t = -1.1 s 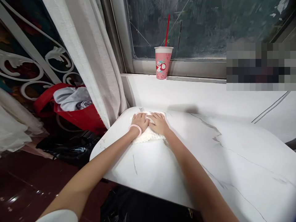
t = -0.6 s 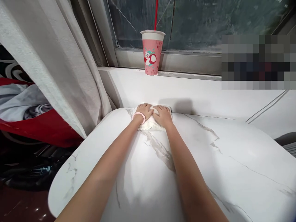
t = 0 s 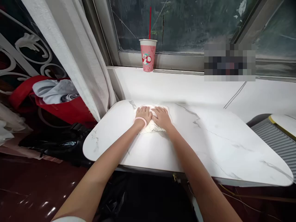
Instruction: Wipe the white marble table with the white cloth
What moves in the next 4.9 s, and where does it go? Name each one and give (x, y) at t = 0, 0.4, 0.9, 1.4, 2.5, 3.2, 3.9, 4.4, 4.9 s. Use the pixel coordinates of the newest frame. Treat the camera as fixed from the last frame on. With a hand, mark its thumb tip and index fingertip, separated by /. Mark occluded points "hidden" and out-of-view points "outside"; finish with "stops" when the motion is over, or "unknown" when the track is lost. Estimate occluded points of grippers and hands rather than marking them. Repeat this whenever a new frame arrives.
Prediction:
white cloth: (152, 121) (158, 150) (170, 129) (173, 112) (186, 147) (191, 133) (191, 116) (197, 122) (231, 164)
left hand: (150, 112)/(149, 108) (157, 138)/(153, 128) (168, 118)/(169, 114) (174, 103)/(173, 101) (186, 134)/(182, 125) (193, 122)/(189, 117) (193, 106)/(189, 104) (198, 113)/(193, 109) (233, 151)/(221, 137)
right hand: (153, 116)/(151, 110) (160, 145)/(156, 133) (173, 118)/(170, 114) (177, 103)/(175, 100) (189, 135)/(186, 126) (196, 122)/(191, 117) (195, 107)/(192, 104) (200, 114)/(197, 109) (233, 150)/(224, 139)

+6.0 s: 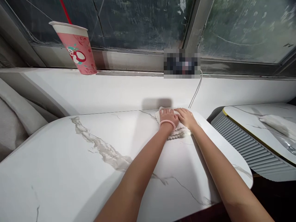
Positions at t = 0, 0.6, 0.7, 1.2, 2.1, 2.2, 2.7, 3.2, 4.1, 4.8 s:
white cloth: (176, 124) (169, 124) (171, 129) (186, 181) (148, 129) (147, 126) (140, 124) (128, 172) (106, 144) (95, 125)
left hand: (175, 114)/(172, 111) (170, 115)/(167, 111) (170, 119)/(167, 114) (184, 165)/(179, 148) (145, 119)/(147, 115) (144, 116)/(146, 113) (137, 115)/(138, 111) (124, 157)/(127, 144) (105, 132)/(110, 126) (93, 115)/(97, 111)
right hand: (177, 114)/(173, 111) (172, 116)/(169, 111) (173, 119)/(170, 114) (187, 165)/(182, 150) (150, 120)/(149, 115) (149, 117)/(147, 112) (141, 115)/(140, 111) (129, 158)/(130, 145) (108, 133)/(110, 128) (95, 116)/(98, 113)

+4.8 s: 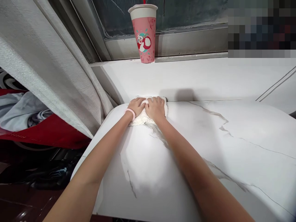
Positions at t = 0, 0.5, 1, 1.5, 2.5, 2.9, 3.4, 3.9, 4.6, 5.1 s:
white cloth: (146, 112) (138, 132) (109, 196) (111, 146) (126, 115) (115, 137) (118, 187) (141, 164) (143, 118) (145, 113)
left hand: (145, 103)/(146, 100) (137, 122)/(139, 116) (107, 174)/(113, 156) (111, 132)/(115, 125) (125, 107)/(128, 102) (115, 127)/(119, 119) (112, 173)/(118, 154) (140, 150)/(142, 137) (143, 108)/(143, 104) (145, 103)/(145, 99)
right hand: (148, 103)/(148, 101) (140, 124)/(142, 117) (106, 190)/(113, 162) (110, 138)/(115, 127) (126, 108)/(129, 104) (115, 131)/(120, 121) (114, 185)/(119, 159) (144, 157)/(142, 141) (146, 110)/(144, 107) (148, 105)/(146, 101)

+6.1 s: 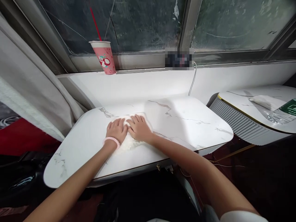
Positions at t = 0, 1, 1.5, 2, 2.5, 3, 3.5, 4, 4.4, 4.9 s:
white cloth: (128, 134) (137, 116) (141, 109) (144, 115) (157, 140) (166, 134) (157, 113) (155, 107) (164, 110) (175, 127)
left hand: (126, 125)/(126, 120) (135, 108)/(135, 105) (139, 102)/(138, 99) (142, 107)/(141, 104) (154, 129)/(151, 122) (163, 124)/(160, 118) (155, 105)/(153, 102) (154, 99)/(152, 98) (163, 102)/(161, 100) (174, 118)/(169, 112)
right hand: (129, 127)/(128, 122) (138, 109)/(136, 106) (142, 103)/(140, 100) (146, 109)/(143, 105) (158, 133)/(155, 125) (167, 126)/(162, 120) (158, 106)/(155, 103) (157, 100)/(154, 98) (165, 103)/(163, 100) (176, 119)/(172, 114)

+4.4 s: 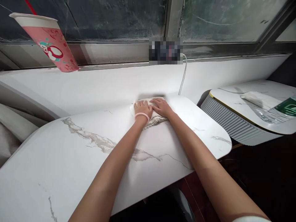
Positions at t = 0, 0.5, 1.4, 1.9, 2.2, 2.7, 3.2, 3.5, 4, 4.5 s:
white cloth: (151, 115) (164, 138) (195, 147) (165, 114) (174, 108) (193, 118) (194, 145) (165, 156) (104, 181) (25, 209)
left hand: (149, 105)/(147, 102) (162, 127)/(157, 119) (194, 137)/(185, 125) (165, 104)/(161, 101) (174, 100)/(170, 97) (193, 111)/(186, 105) (193, 138)/(186, 125) (165, 146)/(161, 133) (98, 169)/(101, 152) (17, 190)/(28, 172)
right hand: (152, 106)/(149, 102) (165, 128)/(160, 121) (195, 135)/(187, 128) (167, 104)/(163, 102) (176, 100)/(172, 97) (195, 111)/(190, 107) (196, 138)/(190, 129) (167, 146)/(162, 135) (100, 171)/(101, 155) (17, 196)/(25, 178)

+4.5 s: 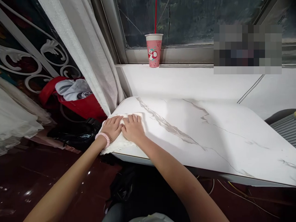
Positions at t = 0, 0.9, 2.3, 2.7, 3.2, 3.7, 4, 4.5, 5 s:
white cloth: (122, 134) (258, 144) (183, 113) (258, 130) (200, 112) (125, 112) (142, 106) (209, 111) (233, 117)
left hand: (121, 123)/(123, 118) (263, 135)/(252, 126) (183, 106)/(181, 102) (260, 121)/(252, 116) (203, 105)/(201, 101) (123, 102)/(126, 101) (142, 99)/(142, 98) (215, 104)/(210, 99) (237, 111)/(232, 105)
right hand: (123, 125)/(124, 119) (264, 135)/(255, 129) (185, 108)/(184, 104) (264, 123)/(257, 117) (206, 105)/(204, 101) (128, 105)/(129, 101) (147, 100)/(145, 97) (215, 104)/(212, 100) (240, 111)/(237, 106)

